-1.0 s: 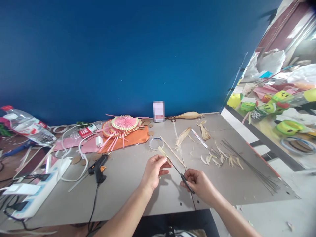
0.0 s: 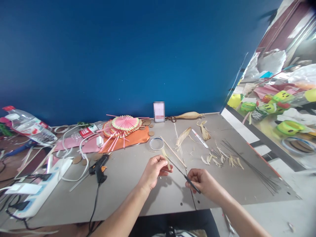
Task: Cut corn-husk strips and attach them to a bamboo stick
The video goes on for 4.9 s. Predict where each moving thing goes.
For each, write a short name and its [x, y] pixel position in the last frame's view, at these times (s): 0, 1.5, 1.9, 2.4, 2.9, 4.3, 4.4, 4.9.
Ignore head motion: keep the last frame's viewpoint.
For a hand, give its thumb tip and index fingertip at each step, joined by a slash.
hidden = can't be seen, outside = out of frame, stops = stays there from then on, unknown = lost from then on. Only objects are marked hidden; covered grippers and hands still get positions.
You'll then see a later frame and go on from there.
left hand: [168, 162]/[166, 165] [165, 165]/[163, 167] [166, 166]/[164, 168] [163, 165]/[162, 167] [161, 161]/[157, 165] [162, 160]/[162, 161] [162, 160]/[162, 160] [162, 162]/[164, 163]

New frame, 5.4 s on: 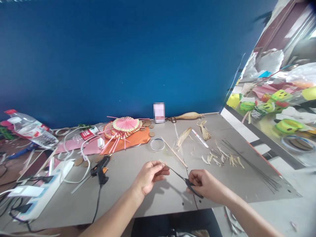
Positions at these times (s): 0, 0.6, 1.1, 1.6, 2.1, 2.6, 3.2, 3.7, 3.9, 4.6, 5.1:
black-handled scissors: [187, 181] [184, 180] [183, 180] [183, 180] [177, 164] [180, 162] [181, 162] [180, 171] [182, 179] [185, 182] [186, 183]
small corn-husk strip: [164, 164] [164, 165] [164, 167] [167, 170] [173, 177] [174, 174] [171, 169] [165, 164] stops
left hand: [165, 164]/[166, 165] [164, 165]/[166, 166] [166, 168]/[166, 169] [167, 169]/[168, 171] [174, 179]/[175, 184] [171, 177]/[171, 177] [172, 171]/[171, 172] [166, 165]/[166, 168] stops
right hand: [187, 189]/[196, 186] [186, 189]/[194, 186] [185, 189]/[193, 186] [183, 187]/[193, 186] [172, 173]/[178, 166] [175, 165]/[181, 163] [175, 168]/[182, 166] [179, 178]/[183, 175] [183, 187]/[187, 184] [185, 192]/[190, 188] [185, 191]/[191, 189]

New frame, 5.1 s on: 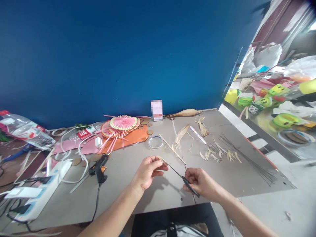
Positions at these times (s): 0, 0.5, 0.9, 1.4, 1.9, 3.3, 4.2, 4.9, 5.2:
small corn-husk strip: [161, 159] [161, 159] [160, 159] [160, 159] [161, 160] [167, 170] [168, 169] [167, 168] [167, 167]
left hand: [163, 162]/[163, 164] [164, 161]/[163, 164] [164, 162]/[164, 164] [164, 162]/[164, 165] [164, 163]/[165, 166] [168, 173]/[167, 175] [168, 173]/[170, 171] [168, 172]/[169, 171] [166, 167]/[166, 168]

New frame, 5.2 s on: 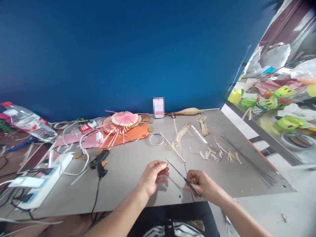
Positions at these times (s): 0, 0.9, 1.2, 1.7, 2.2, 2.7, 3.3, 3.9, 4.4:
black-handled scissors: [186, 180] [181, 180] [181, 178] [183, 175] [176, 173] [176, 176] stops
small corn-husk strip: [167, 164] [169, 161] [169, 160] [163, 159] [161, 155] [160, 153] [164, 157] [166, 163] [171, 170]
bamboo stick: [173, 147] [173, 147] [173, 147] [173, 147] [173, 147] [170, 145] [161, 147] [151, 154] [151, 156]
left hand: [166, 164]/[166, 166] [168, 165]/[167, 166] [168, 166]/[170, 165] [164, 165]/[165, 166] [163, 160]/[164, 160] [162, 158]/[164, 158] [165, 159]/[167, 162] [165, 165]/[166, 168] [166, 174]/[170, 174]
right hand: [183, 186]/[191, 186] [177, 186]/[186, 187] [179, 182]/[186, 186] [181, 180]/[187, 183] [186, 179]/[185, 175] [179, 153]/[179, 152] [171, 158]/[171, 161] [166, 160]/[173, 168] [171, 169]/[177, 176]

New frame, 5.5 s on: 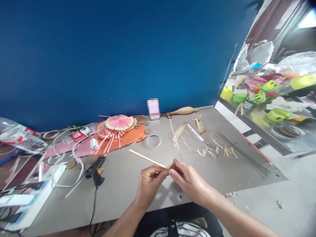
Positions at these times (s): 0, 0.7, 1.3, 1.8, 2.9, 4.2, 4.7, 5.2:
small corn-husk strip: [169, 167] [169, 178] hidden hidden hidden hidden hidden hidden
bamboo stick: [150, 160] [165, 166] [177, 141] [173, 141] [172, 134] [196, 120] [196, 102] [197, 116]
long narrow corn husk: [179, 132] [179, 132] [179, 132] [179, 132] [178, 132] [237, 141] stops
wide crumpled corn husk: [199, 124] [199, 124] [199, 124] [199, 124] [199, 124] [205, 130] [187, 146] [176, 139]
left hand: [167, 172]/[168, 174] [162, 181]/[166, 182] [161, 163]/[163, 165] [170, 175]/[167, 181] [174, 139]/[173, 137] [164, 158]/[165, 158] [186, 153]/[186, 149] [177, 148]/[176, 151]
right hand: [171, 170]/[173, 175] [176, 179]/[182, 187] [184, 155]/[186, 160] [183, 152]/[181, 147] [183, 142]/[182, 143] [203, 128]/[202, 129] [191, 125]/[190, 126] [188, 124]/[186, 128]

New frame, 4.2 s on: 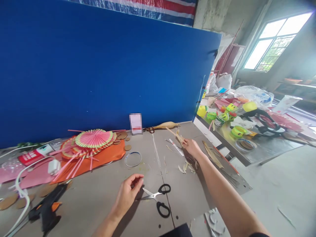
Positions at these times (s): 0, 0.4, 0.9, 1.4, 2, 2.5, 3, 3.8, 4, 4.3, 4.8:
bamboo stick: [176, 136] [173, 121] [176, 133] [163, 144] [154, 150] [154, 154] [155, 149] [152, 153] [154, 151] [153, 152] [171, 134]
wide crumpled corn husk: [185, 145] [166, 164] [156, 157] [149, 159] [145, 163] [140, 171] [142, 175] [140, 183] [143, 181] [144, 181] [144, 172]
left hand: [143, 179]/[144, 178] [165, 172]/[166, 167] [156, 166]/[155, 170] [149, 167]/[150, 168] [144, 169]/[147, 172] [136, 170]/[140, 172] [136, 172]/[138, 176] [138, 168]/[138, 173] [146, 173]/[148, 173] [146, 176]/[148, 177] [142, 173]/[141, 176]
right hand: [183, 143]/[182, 144] [170, 143]/[170, 143] [168, 140]/[166, 144] [155, 163]/[160, 166] [150, 169]/[153, 172] [145, 179]/[151, 184] [147, 170]/[151, 175] [145, 176]/[148, 178] [147, 174]/[151, 176] [148, 175]/[152, 177] [160, 177]/[163, 176]

